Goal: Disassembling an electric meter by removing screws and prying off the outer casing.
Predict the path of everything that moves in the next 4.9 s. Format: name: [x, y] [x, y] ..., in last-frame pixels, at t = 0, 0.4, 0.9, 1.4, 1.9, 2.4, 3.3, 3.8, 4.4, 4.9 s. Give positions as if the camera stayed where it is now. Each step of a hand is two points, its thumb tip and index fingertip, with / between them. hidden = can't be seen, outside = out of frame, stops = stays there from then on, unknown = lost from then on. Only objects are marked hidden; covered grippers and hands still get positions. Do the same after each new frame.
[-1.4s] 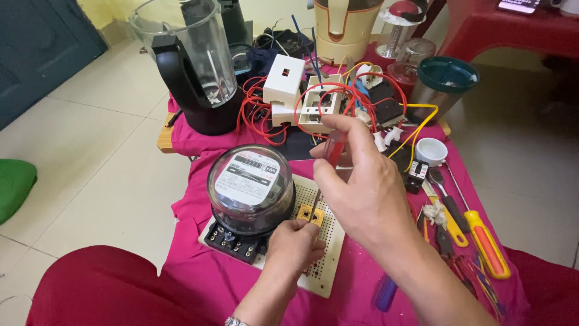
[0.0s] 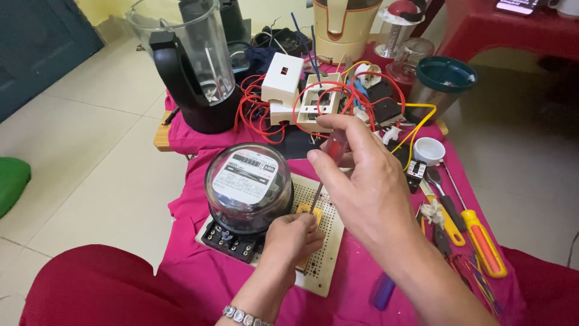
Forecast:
red-handled screwdriver: [331, 156] [335, 155] [335, 150] [332, 152] [341, 145] [355, 144] [443, 199] [438, 211] [453, 218] [494, 226]
yellow socket cover: [308, 216] [308, 216] [308, 216] [308, 216] [319, 218] [337, 230] [352, 200] [346, 216] [340, 236] [344, 229]
left hand: [310, 217]/[318, 222] [307, 220]/[315, 222] [308, 214]/[317, 221] [309, 218]/[317, 222] [316, 230]/[318, 227] [329, 237]/[325, 243] [341, 206]/[339, 206] [339, 209]/[337, 205] [336, 204]/[339, 194] [369, 205]/[375, 197]
right hand: [318, 158]/[320, 123] [322, 162]/[325, 117] [326, 159]/[329, 127] [329, 161]/[322, 119] [340, 156]/[335, 111] [351, 156]/[353, 111] [484, 191]/[488, 188] [479, 201]/[477, 206] [509, 199]/[501, 209] [557, 212]/[542, 220]

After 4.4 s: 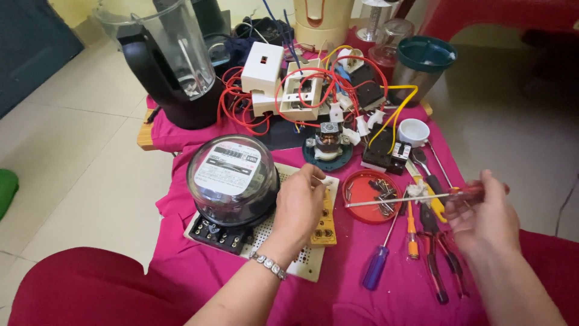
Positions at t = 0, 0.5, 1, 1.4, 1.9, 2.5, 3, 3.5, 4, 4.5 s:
red-handled screwdriver: [436, 197] [476, 201] [464, 201] [431, 221] [339, 209] [440, 227] [451, 217] [448, 213] [450, 218] [440, 181]
yellow socket cover: [324, 222] [328, 215] [332, 207] [321, 214] [320, 206] [407, 178] [426, 164] stops
left hand: [318, 190]/[321, 181] [352, 190]/[358, 181] [330, 207]/[321, 176] [324, 225]/[305, 184] [307, 215]/[312, 192] [327, 205]/[338, 182] [306, 222]/[314, 201] [304, 225]/[311, 205] [302, 227]/[311, 207] [303, 230]/[311, 209]
right hand: [489, 173]/[481, 184] [535, 182]/[521, 192] [523, 179]/[512, 188] [445, 162]/[437, 171] [319, 219]/[341, 202] [417, 174]/[419, 175] [437, 167]/[441, 168] [425, 173]/[444, 173] [424, 178]/[439, 175] [415, 194]/[428, 199]

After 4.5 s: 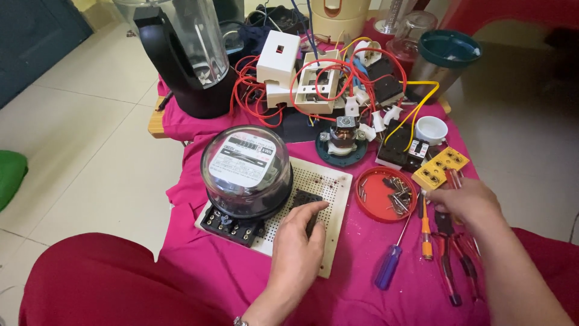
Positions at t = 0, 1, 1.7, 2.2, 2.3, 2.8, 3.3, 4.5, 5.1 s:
red-handled screwdriver: [456, 183] [455, 168] [445, 176] [444, 178] [446, 177] [490, 179] [420, 190] [384, 197] [375, 200]
yellow socket cover: [441, 168] [453, 161] [441, 166] [439, 168] stops
left hand: [318, 228]/[326, 207] [319, 229]/[325, 209] [319, 230]/[324, 210] [316, 230]/[322, 208] [307, 229]/[315, 210] [317, 260]/[286, 217] [311, 260]/[290, 223] [297, 265]/[282, 234] [288, 262]/[276, 234]
right hand: [429, 196]/[443, 201] [428, 167]/[473, 171] [418, 179]/[467, 169] [420, 189]/[463, 165] [423, 186]/[463, 166] [475, 155]/[456, 164] [453, 159]/[416, 181] [408, 152]/[381, 190] [390, 155]/[373, 197]

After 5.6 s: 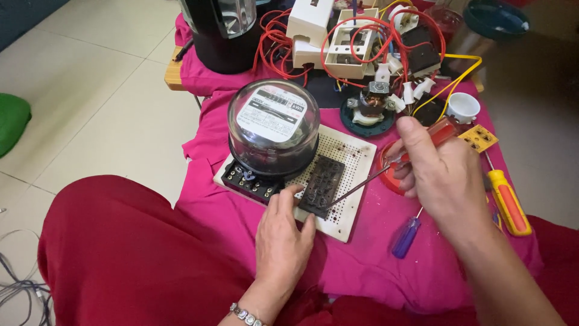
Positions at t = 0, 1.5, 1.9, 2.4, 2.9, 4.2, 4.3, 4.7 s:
red-handled screwdriver: [394, 163] [345, 173] [342, 162] [338, 149] [335, 136] [339, 190] [344, 187] hidden
left hand: [310, 219]/[299, 188] [336, 205]/[337, 198] [332, 203]/[335, 199] [327, 213]/[332, 199] [327, 218]/[329, 206] [333, 211]/[333, 206] [336, 215]/[338, 194] [340, 187]/[349, 186]
right hand: [408, 121]/[392, 164] [362, 90]/[345, 145] [331, 97]/[346, 161] [344, 90]/[323, 150] [311, 131]/[305, 131] [337, 114]/[327, 133] [345, 98]/[323, 130] [337, 102]/[312, 131]

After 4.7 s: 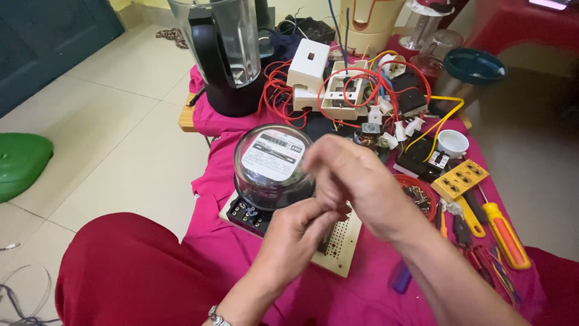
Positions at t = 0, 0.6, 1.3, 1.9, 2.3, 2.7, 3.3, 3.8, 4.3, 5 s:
red-handled screwdriver: hidden hidden [344, 159] [326, 190] [330, 215] [331, 199] [333, 178] [334, 163] [331, 168] [322, 225]
left hand: [334, 218]/[343, 217] [330, 217]/[331, 208] [331, 212]/[333, 203] [332, 214]/[329, 209] [335, 221]/[334, 209] [331, 224]/[330, 215] [335, 228]/[332, 218] [329, 228]/[329, 221] [321, 232]/[327, 220] [327, 236]/[327, 231]
right hand: [325, 146]/[305, 170] [315, 130]/[305, 165] [322, 149]/[320, 147] [316, 139]/[303, 157] [324, 132]/[305, 177] [335, 137]/[320, 144] [327, 135]/[310, 168] [303, 150]/[301, 155] [308, 169]/[328, 140] [301, 155]/[324, 193]

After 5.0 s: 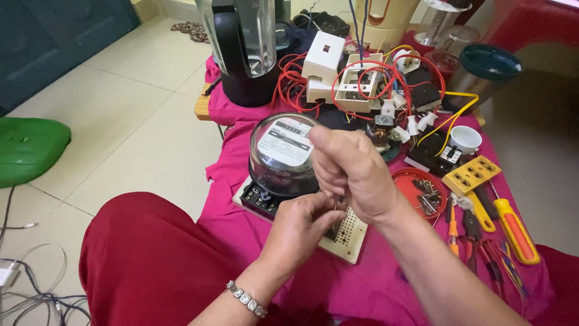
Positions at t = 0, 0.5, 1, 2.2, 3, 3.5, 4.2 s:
red-handled screwdriver: [338, 199] [341, 174] hidden hidden hidden [344, 139] [342, 204]
left hand: [339, 217]/[339, 213] [340, 200]/[344, 193] [346, 203]/[345, 194] [336, 213]/[340, 203] [334, 220]/[338, 211] [335, 227]/[336, 220] [342, 228]/[331, 228]
right hand: [320, 132]/[341, 170] [322, 127]/[313, 135] [340, 113]/[321, 148] [340, 118]/[329, 124] [335, 120]/[325, 135] [326, 131]/[328, 120] [338, 137]/[357, 173]

